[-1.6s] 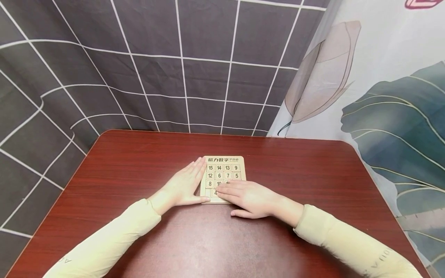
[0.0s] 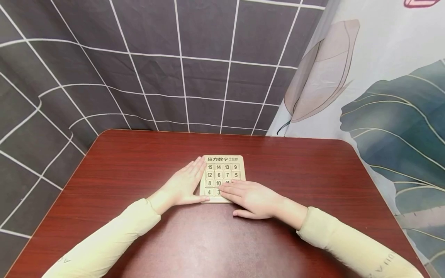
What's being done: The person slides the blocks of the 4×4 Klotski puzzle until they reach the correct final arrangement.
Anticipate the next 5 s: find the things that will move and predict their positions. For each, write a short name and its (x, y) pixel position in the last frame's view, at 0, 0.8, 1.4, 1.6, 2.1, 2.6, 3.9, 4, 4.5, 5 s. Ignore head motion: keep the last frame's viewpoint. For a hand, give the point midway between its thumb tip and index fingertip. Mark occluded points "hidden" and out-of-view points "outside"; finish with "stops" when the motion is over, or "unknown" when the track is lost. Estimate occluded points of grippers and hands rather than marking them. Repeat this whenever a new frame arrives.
wooden number tile 2: hidden (237, 193) (228, 193) stops
wooden number tile 1: (237, 183) (237, 183) (237, 183) (237, 183) (237, 185) (237, 192) stops
right hand: (230, 203) (249, 205) (241, 204) (243, 199) (246, 197) (248, 203) (245, 192) (245, 188) (242, 178) (244, 187)

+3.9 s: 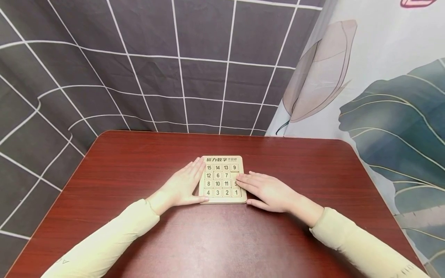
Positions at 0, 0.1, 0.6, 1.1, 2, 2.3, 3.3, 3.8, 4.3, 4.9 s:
right hand: (244, 192) (244, 189) (241, 178) (243, 188) (238, 178) (241, 178) (227, 178) (233, 177) (218, 177) (224, 177)

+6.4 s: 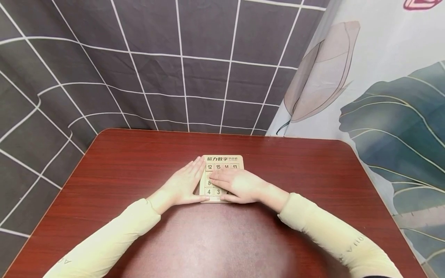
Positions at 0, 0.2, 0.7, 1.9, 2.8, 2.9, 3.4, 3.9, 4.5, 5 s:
wooden number tile 3: (218, 192) (218, 192) (218, 192) (218, 192) (215, 192) (212, 192) stops
wooden number tile 2: (227, 193) hidden hidden hidden hidden hidden hidden (227, 192) (218, 192) (219, 192)
right hand: (217, 189) (217, 193) (216, 185) (217, 192) (223, 201) (220, 201) (228, 201) (238, 202) (231, 202) (246, 203)

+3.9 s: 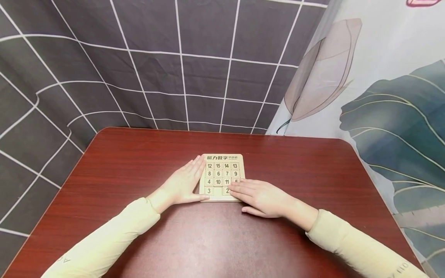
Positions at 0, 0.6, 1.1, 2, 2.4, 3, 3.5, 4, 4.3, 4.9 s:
wooden number tile 2: (227, 191) (218, 191) stops
wooden number tile 1: hidden hidden (237, 192) (228, 191) stops
wooden number tile 5: (236, 181) (236, 181) (236, 181) (237, 182) (237, 182) (238, 191) stops
right hand: (238, 201) (231, 201) (246, 202) (242, 199) (247, 194) (248, 202) (244, 186) (245, 193) (245, 192) (241, 180)

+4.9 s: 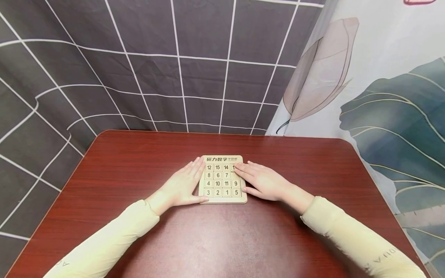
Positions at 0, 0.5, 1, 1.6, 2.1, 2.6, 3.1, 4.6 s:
right hand: (241, 181) (242, 188) (234, 179) (242, 178) (231, 177) (227, 178) (232, 178) (223, 180)

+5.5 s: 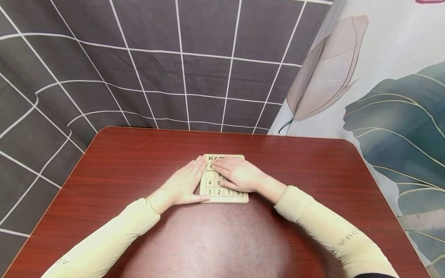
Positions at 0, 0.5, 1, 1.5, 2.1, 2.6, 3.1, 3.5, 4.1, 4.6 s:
wooden number tile 2: (219, 192) (219, 192) (219, 192) (219, 192) (219, 192) (219, 192) (219, 192) (212, 192) stops
right hand: (218, 176) (217, 192) (218, 186) (218, 195) (219, 195) (222, 197) (230, 203) (222, 203) (234, 202) (238, 203)

